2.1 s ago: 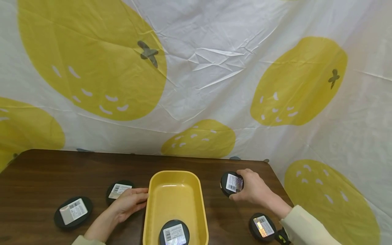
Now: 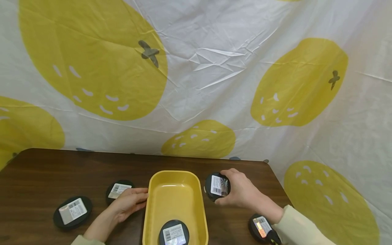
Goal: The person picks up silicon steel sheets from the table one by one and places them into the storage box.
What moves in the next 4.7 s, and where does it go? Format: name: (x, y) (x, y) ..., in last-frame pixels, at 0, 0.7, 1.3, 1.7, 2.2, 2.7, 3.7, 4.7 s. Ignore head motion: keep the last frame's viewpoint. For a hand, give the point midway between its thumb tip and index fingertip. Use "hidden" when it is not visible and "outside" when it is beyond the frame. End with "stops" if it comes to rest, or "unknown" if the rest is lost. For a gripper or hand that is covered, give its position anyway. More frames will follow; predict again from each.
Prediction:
round black disc with label: (217, 186) (212, 188) (206, 191) (202, 194) (196, 199) (191, 204) (186, 210) (182, 218)
right hand: (214, 182) (209, 185) (204, 187) (200, 189) (194, 194) (189, 199) (185, 204) (181, 212)

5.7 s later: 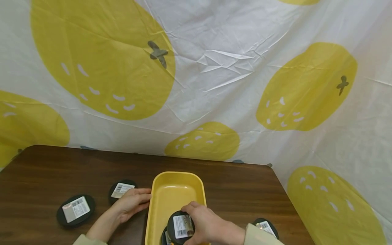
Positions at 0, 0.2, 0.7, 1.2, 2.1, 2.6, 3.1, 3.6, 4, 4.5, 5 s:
right hand: (180, 220) (179, 221) (177, 223) (176, 223) (176, 223) (178, 221) (183, 216) (192, 212) (197, 208) (204, 208) (212, 208)

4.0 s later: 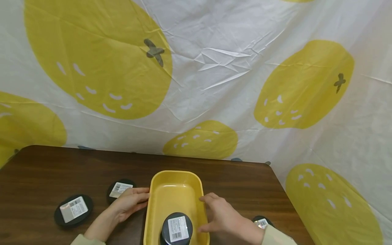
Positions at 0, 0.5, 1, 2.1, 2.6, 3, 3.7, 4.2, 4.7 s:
right hand: (196, 207) (202, 206) (210, 207) (228, 213) (236, 215) (243, 217) (251, 222) (254, 223) (256, 224)

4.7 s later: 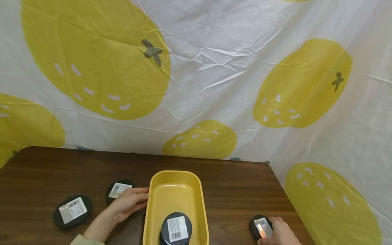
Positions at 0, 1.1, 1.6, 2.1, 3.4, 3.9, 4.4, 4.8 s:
round black disc with label: (262, 227) (260, 221) (257, 209) (251, 204) (224, 202) (222, 200) (216, 200) (211, 201)
right hand: (255, 223) (254, 216) (252, 206) (246, 200) (223, 198) (220, 195) (216, 194) (211, 196)

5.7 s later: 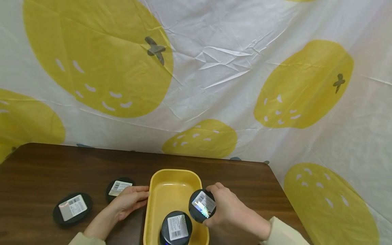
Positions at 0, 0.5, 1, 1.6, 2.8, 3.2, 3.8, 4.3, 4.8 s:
round black disc with label: (203, 205) (194, 209) (186, 213) (180, 220) (177, 225) stops
right hand: (202, 200) (195, 204) (187, 207) (182, 215) (179, 220) stops

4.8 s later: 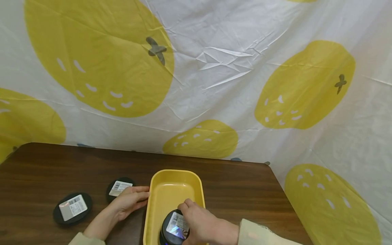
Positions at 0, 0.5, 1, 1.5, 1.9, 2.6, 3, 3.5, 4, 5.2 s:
left hand: (153, 186) (153, 186) (151, 186) (149, 187) (147, 187) (146, 186) (146, 186) (145, 185) (137, 180) (123, 172)
right hand: (179, 220) (179, 220) (179, 217) (178, 208) (181, 201) (187, 189) (191, 184) (194, 181) (196, 179) (198, 181)

